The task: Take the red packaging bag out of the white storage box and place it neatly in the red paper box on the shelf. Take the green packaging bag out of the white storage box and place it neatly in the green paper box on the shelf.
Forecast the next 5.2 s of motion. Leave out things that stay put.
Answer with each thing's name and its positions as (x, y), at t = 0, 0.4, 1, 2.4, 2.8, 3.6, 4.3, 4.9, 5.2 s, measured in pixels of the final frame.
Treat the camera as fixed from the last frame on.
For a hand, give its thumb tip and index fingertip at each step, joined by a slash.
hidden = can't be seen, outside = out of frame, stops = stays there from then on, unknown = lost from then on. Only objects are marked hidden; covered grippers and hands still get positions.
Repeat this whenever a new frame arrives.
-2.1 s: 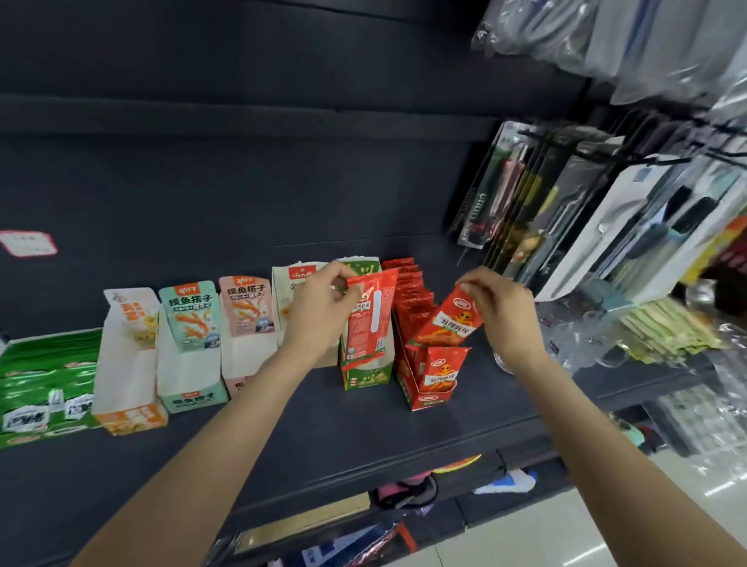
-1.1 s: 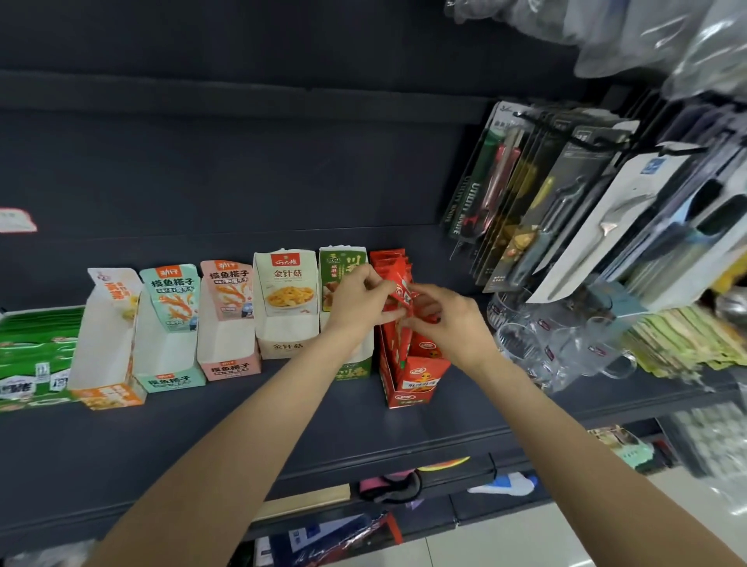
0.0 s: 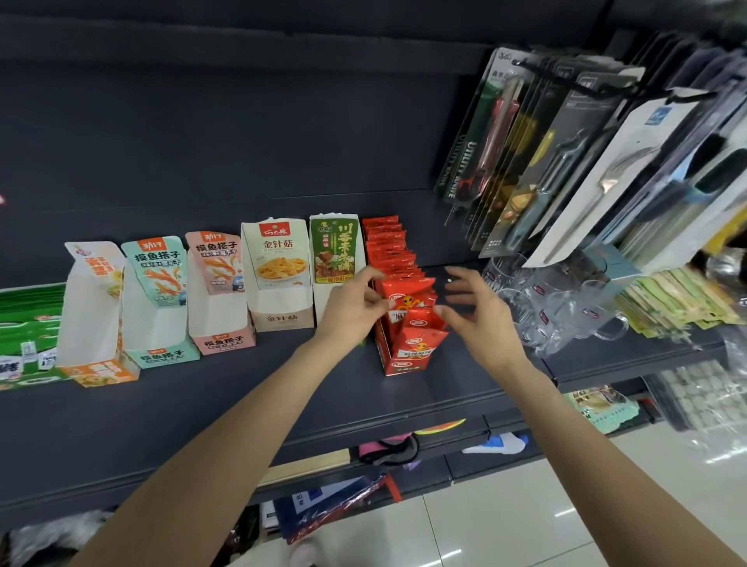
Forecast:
green snack packet: hidden hidden hidden outside outside outside outside (54, 347) (145, 266)
green snack packet: hidden hidden hidden hidden outside outside outside (120, 369) (195, 290)
left hand: (395, 298)/(389, 283) (412, 300)/(413, 298) (383, 298)/(381, 286) outside outside outside outside (15, 285)/(36, 280) (118, 217)/(134, 214)
right hand: (435, 305)/(445, 269) (431, 306)/(426, 292) (412, 302)/(403, 289) outside outside outside outside (195, 304)/(179, 306) (254, 245)/(243, 245)

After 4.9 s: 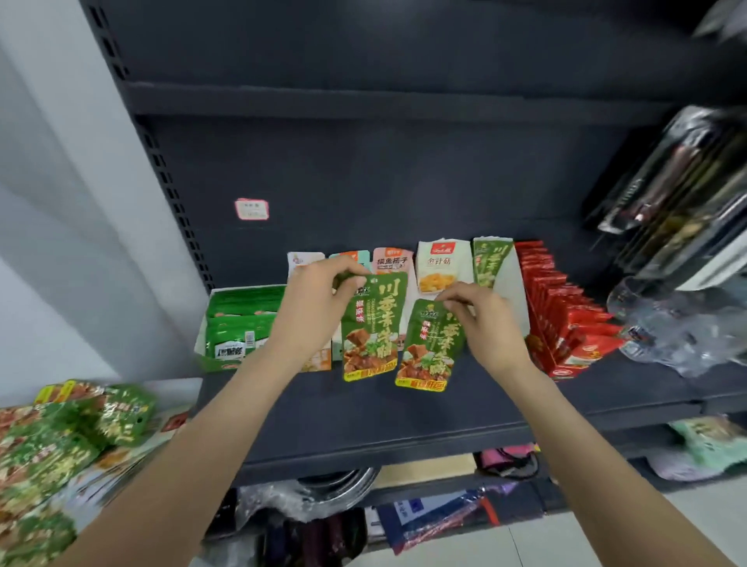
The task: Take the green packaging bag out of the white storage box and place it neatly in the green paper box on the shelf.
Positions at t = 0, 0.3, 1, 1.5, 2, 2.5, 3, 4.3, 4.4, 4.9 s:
green snack packet: (372, 326) (418, 270) (475, 242) (483, 245) (518, 228) (494, 272) stops
green snack packet: (431, 345) (471, 289) (530, 233) (504, 263) (517, 267) hidden hidden hidden hidden hidden
left hand: (359, 277)/(368, 275) (408, 232)/(418, 230) (462, 207)/(465, 205) (471, 212)/(478, 211) (509, 193)/(515, 194) (482, 246)/(485, 243) (475, 239)/(472, 231) (6, 468)/(0, 443) (16, 465)/(8, 433) outside/(18, 448)
right hand: (447, 302)/(434, 303) (482, 258)/(472, 258) (522, 208)/(514, 212) (498, 243)/(488, 243) (538, 230)/(525, 210) (510, 249)/(505, 248) (507, 242)/(500, 231) (79, 446)/(85, 415) (73, 446)/(82, 415) (84, 436)/(88, 426)

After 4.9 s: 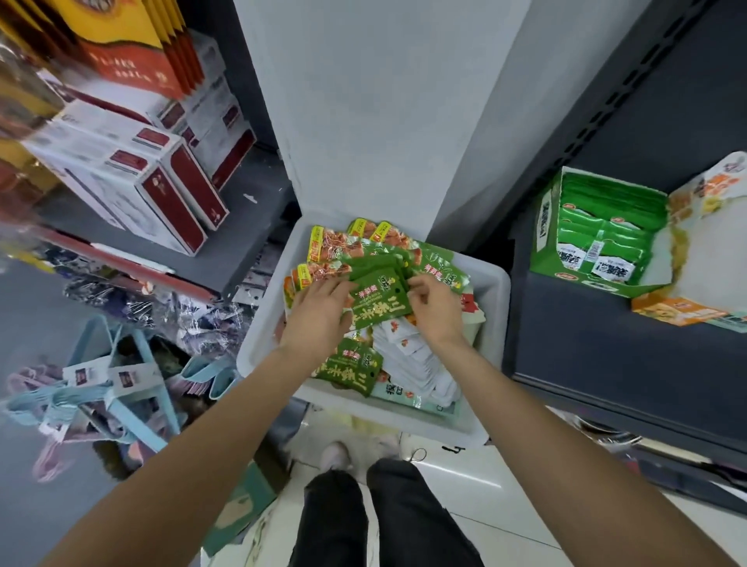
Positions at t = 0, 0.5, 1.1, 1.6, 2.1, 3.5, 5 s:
green snack packet: (373, 300) (373, 306) (370, 290) (659, 319) outside outside outside
green snack packet: (391, 269) (394, 277) (426, 304) outside outside outside hidden
left hand: (347, 308)/(355, 278) (354, 307)/(359, 280) (366, 257)/(370, 255) (676, 255)/(668, 249) outside outside outside
right hand: (413, 292)/(408, 279) (411, 309)/(411, 306) (463, 282)/(462, 283) outside outside outside outside

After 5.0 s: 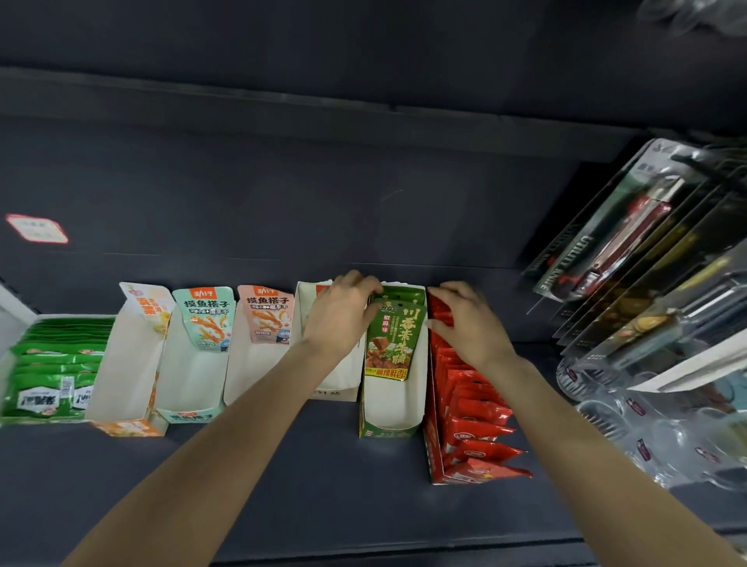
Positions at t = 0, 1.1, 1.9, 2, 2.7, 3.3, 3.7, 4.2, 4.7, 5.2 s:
green snack packet: hidden hidden hidden hidden outside outside outside (208, 380) (329, 310) (341, 302)
green snack packet: hidden outside outside outside outside outside outside (297, 423) (389, 339) (401, 318)
left hand: (378, 295)/(379, 282) outside outside outside outside outside outside (200, 316)/(204, 319) (315, 259)/(321, 259) (318, 258)/(325, 255)
right hand: (427, 317)/(428, 283) outside outside outside outside outside (49, 473)/(42, 468) (354, 367)/(338, 361) (430, 290)/(419, 289) (429, 275)/(419, 278)

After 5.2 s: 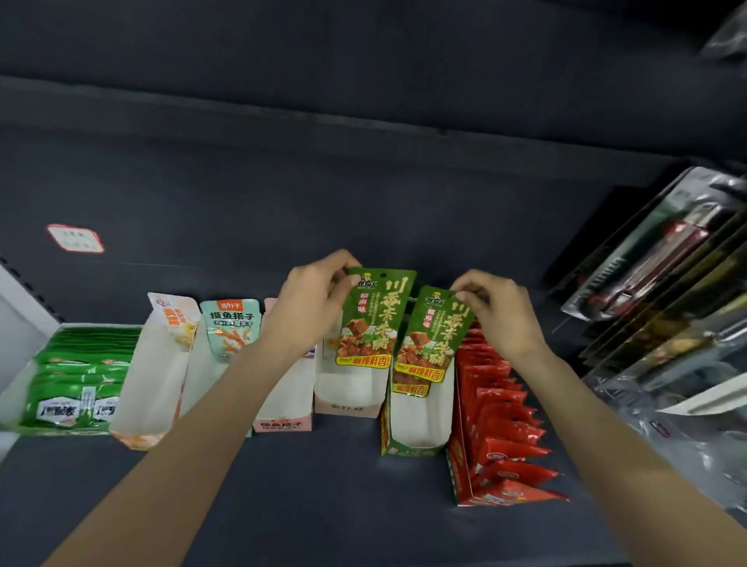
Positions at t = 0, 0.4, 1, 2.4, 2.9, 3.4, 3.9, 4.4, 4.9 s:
green snack packet: (375, 318) (377, 314) (443, 310) (409, 371) stops
green snack packet: (432, 334) (416, 360) (414, 376) hidden hidden hidden hidden hidden hidden
left hand: (354, 273)/(360, 270) (356, 268)/(360, 267) (425, 263)/(426, 266) (222, 407)/(231, 382) outside outside outside outside outside
right hand: (459, 292)/(449, 295) (435, 320)/(422, 319) (467, 338)/(468, 317) (276, 410)/(275, 381) outside outside outside outside outside

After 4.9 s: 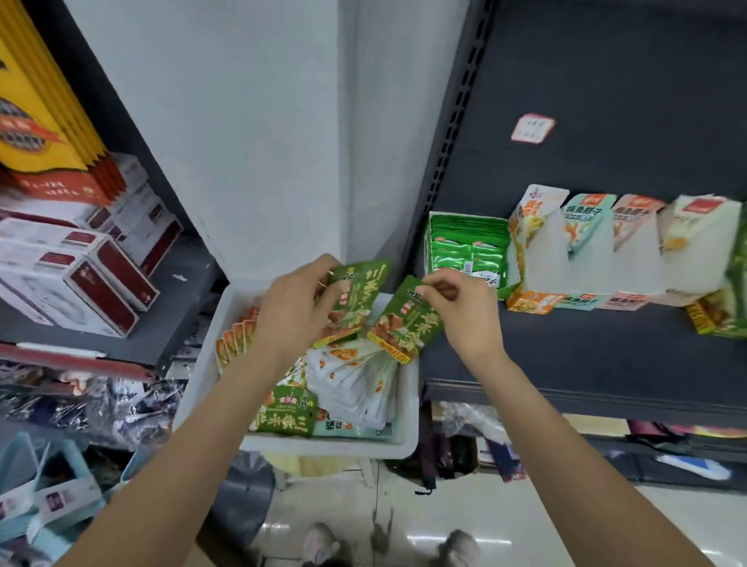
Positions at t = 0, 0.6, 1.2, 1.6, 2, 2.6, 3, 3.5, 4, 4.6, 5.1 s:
green snack packet: (350, 303) (707, 312) outside outside outside hidden hidden hidden hidden hidden hidden
green snack packet: (409, 319) (731, 332) outside outside outside (733, 274) (737, 271) (741, 258) (741, 258) hidden hidden
left hand: (346, 278)/(342, 279) (718, 273)/(711, 268) outside outside outside outside outside outside (518, 397)/(495, 363) (318, 370)/(306, 345) (296, 337)/(294, 295)
right hand: (418, 287)/(416, 288) outside outside outside outside outside outside outside (561, 372)/(541, 343) (377, 347)/(371, 325) (340, 315)/(356, 291)

